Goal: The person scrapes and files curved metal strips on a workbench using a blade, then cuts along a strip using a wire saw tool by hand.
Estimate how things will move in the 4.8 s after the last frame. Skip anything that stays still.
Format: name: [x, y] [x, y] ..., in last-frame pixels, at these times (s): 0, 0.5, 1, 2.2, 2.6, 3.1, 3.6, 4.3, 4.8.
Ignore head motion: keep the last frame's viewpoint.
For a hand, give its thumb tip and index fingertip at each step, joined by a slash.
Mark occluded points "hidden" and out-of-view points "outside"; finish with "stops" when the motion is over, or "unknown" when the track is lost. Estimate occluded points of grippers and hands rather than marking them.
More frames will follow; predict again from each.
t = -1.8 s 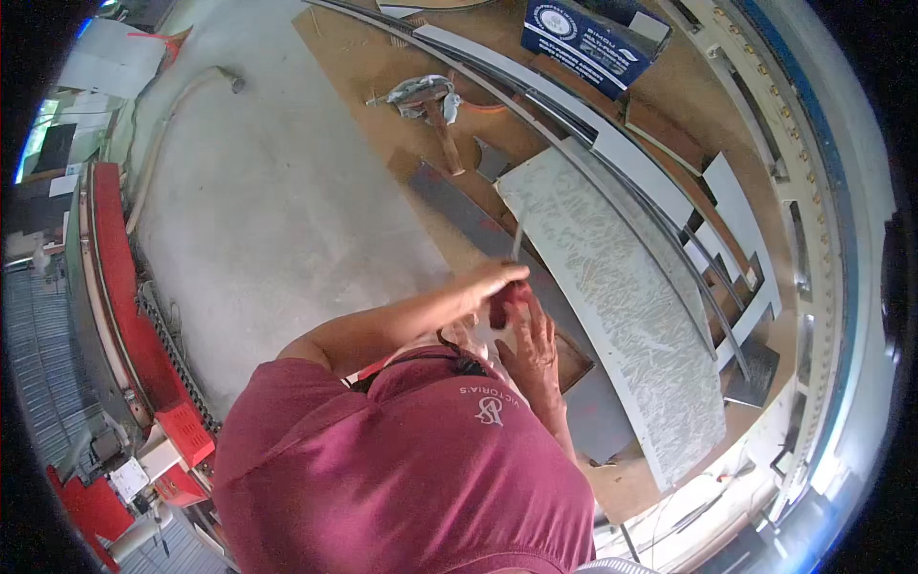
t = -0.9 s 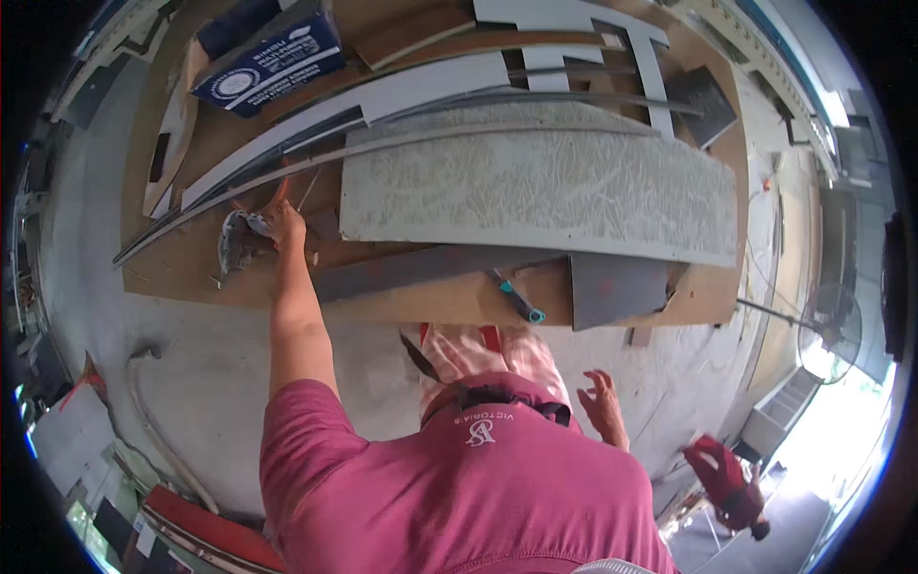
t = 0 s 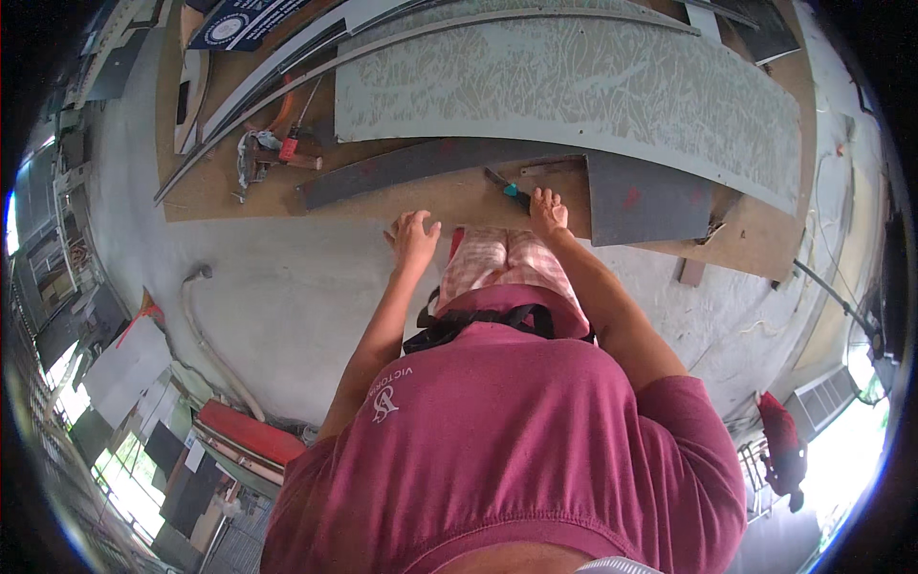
teal and black utility knife: [515, 194] [529, 204] [486, 208] [324, 148] stops
flat blade with dark handle: [549, 164] [549, 164] [549, 164] [549, 164] [550, 164] [532, 184] [448, 192] [472, 161] [558, 231]
long thin grey strip: [409, 34] [409, 34] [409, 34] [409, 34] [409, 34] [409, 34] [409, 34] [409, 34] [428, 42]
left hand: [436, 228]/[424, 216] [500, 220]/[491, 220] [493, 205]/[497, 209] [323, 141]/[312, 135] [348, 207]/[343, 203] [355, 215]/[354, 214] [423, 183]/[427, 197] [449, 102]/[434, 91] [426, 42]/[426, 32]
right hand: [530, 217]/[537, 195] [532, 236]/[547, 216] [524, 229]/[530, 209] [548, 250]/[552, 249] [552, 165]/[568, 182] [500, 187]/[503, 194] [422, 202]/[417, 207] [493, 175]/[494, 184] [549, 264]/[549, 270]

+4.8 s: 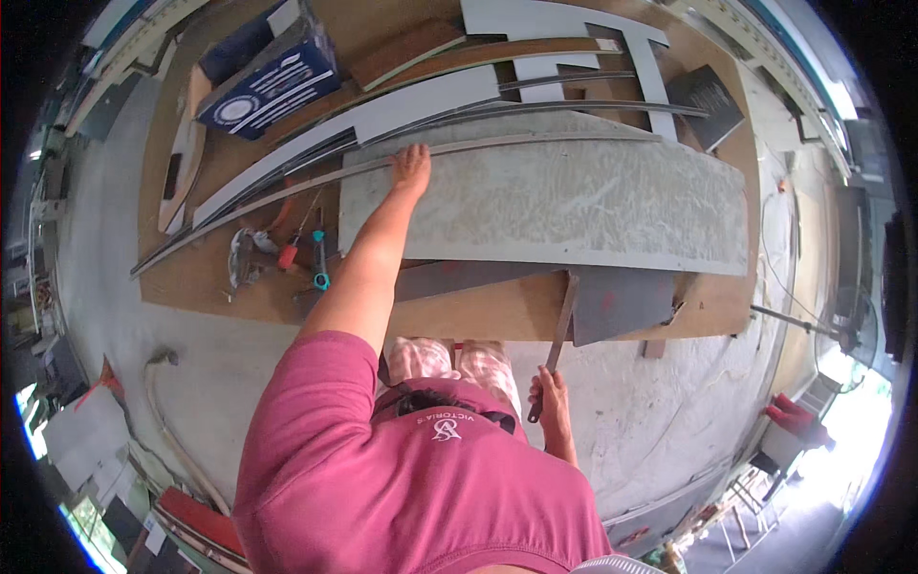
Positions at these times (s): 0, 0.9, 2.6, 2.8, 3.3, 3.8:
flat blade with dark handle: [556, 344] [557, 373] [487, 289] [467, 275] [496, 292] [538, 294]
long thin grey strip: [412, 152] [419, 194] [430, 198] stops
left hand: [423, 160]/[422, 149] [446, 195]/[442, 199] [472, 272]/[481, 277] [464, 273]/[472, 277] [503, 286]/[508, 286] [547, 289]/[550, 289]
right hand: [542, 369]/[542, 374] [558, 360]/[557, 362] [517, 327]/[512, 327] [502, 326]/[500, 323] [549, 328]/[554, 317] [594, 321]/[599, 309]

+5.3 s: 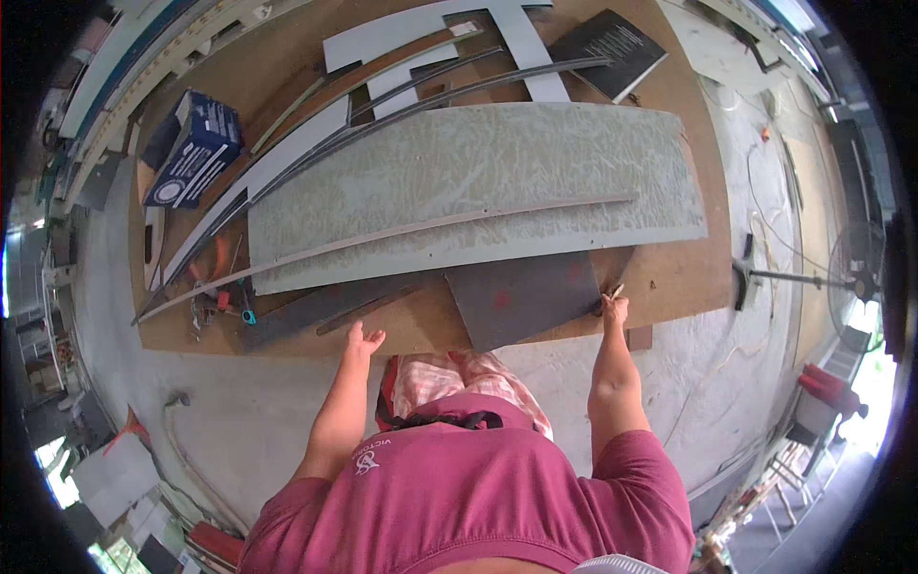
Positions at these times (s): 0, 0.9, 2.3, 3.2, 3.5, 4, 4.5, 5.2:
hacksaw blade with pale wrapped handle: [618, 284] [592, 309] [508, 248] [534, 300] [584, 253] [571, 242] [564, 239] [610, 235]
left hand: [357, 320]/[363, 330] [504, 323]/[506, 323] [467, 319]/[472, 317] [443, 324]/[436, 310] [435, 294]/[420, 274] [462, 253]/[449, 217] [462, 254]/[449, 216] [457, 243]/[449, 212]
right hand: [603, 292]/[615, 298] [562, 344]/[563, 333] [477, 302]/[457, 292] [539, 334]/[539, 335] [578, 308]/[579, 308] [577, 295]/[579, 300] [571, 287]/[572, 295] [603, 284]/[598, 287]

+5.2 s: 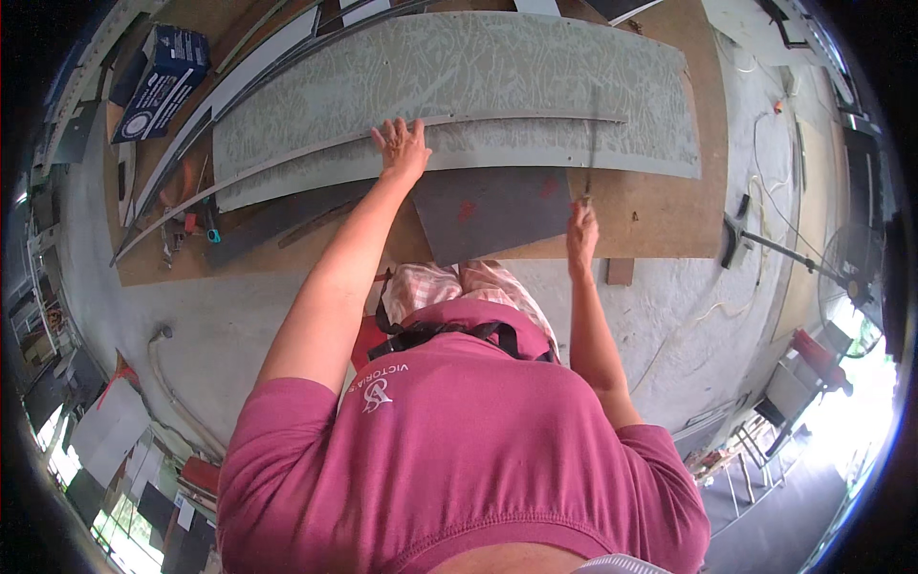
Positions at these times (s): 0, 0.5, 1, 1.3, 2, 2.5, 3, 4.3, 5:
hacksaw blade with pale wrapped handle: [591, 155] [616, 156] [537, 194] [604, 169] [515, 129] [518, 124] [524, 127] [391, 134] [392, 149]
long thin grey strip: [366, 133] [365, 135] [357, 138] [359, 139] [346, 144] [335, 146] [329, 148] [306, 154] [290, 160]
left hand: [423, 150]/[416, 118] [391, 128]/[395, 123] [415, 137]/[412, 120] [413, 129]/[412, 125] [395, 139]/[395, 118] [382, 158]/[383, 129] [415, 141]/[405, 119] [306, 193]/[280, 180] [300, 162]/[298, 156]
right hand: [579, 205]/[574, 208] [604, 197]/[598, 207] [542, 209]/[535, 207] [576, 199]/[557, 194] [471, 125]/[464, 131] [479, 123]/[473, 128] [487, 124]/[481, 127] [410, 131]/[401, 127] [430, 202]/[438, 200]

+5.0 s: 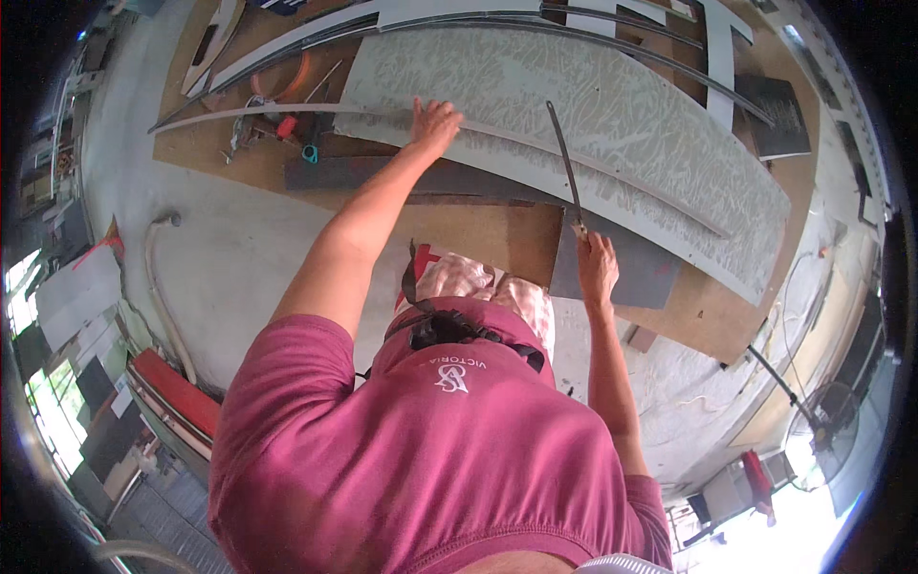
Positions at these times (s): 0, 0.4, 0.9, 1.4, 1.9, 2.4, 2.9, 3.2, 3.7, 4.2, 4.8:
hacksaw blade with pale wrapped handle: [568, 172] [550, 174] [535, 174] [526, 197] [518, 199] [517, 189] [516, 190] [521, 181] [522, 197] [518, 203] [523, 188]
long thin grey strip: [452, 121] [487, 126] [487, 125] [467, 120] [469, 120] [472, 120] [477, 124] stops
left hand: [456, 126]/[457, 119] [532, 143]/[532, 139] [517, 144]/[520, 128] [489, 160]/[493, 128] unknown
right hand: [583, 240]/[588, 241] [542, 239]/[549, 237] [523, 237]/[535, 235] [515, 234]/[525, 232] [504, 233]/[512, 232] [503, 230]/[509, 230] [499, 235]/[506, 237] [505, 223]/[510, 226] [504, 234]/[510, 237] stops

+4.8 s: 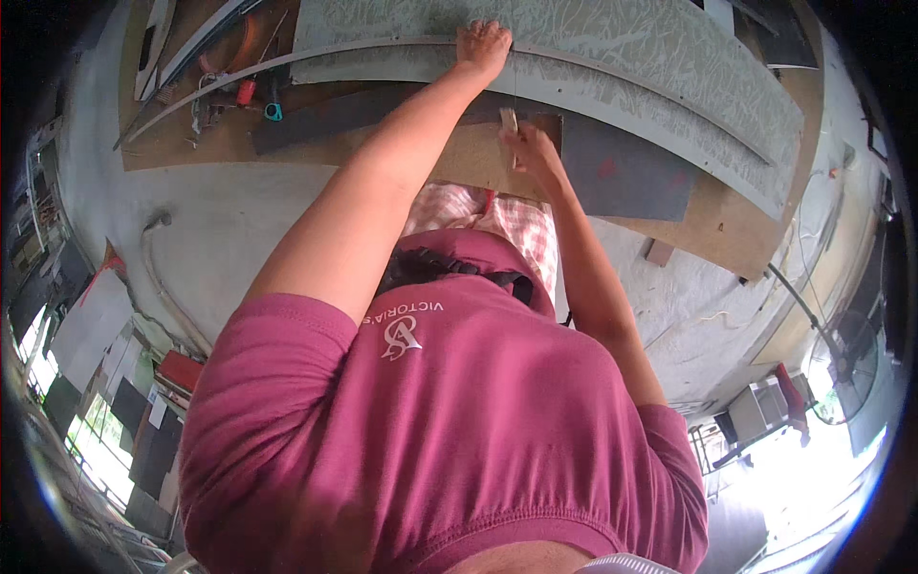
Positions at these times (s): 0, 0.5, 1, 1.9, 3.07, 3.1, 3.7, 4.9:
hacksaw blade with pale wrapped handle: [511, 100] [511, 118] [504, 105] [502, 103] [505, 115] [504, 119] [501, 92] [504, 101]

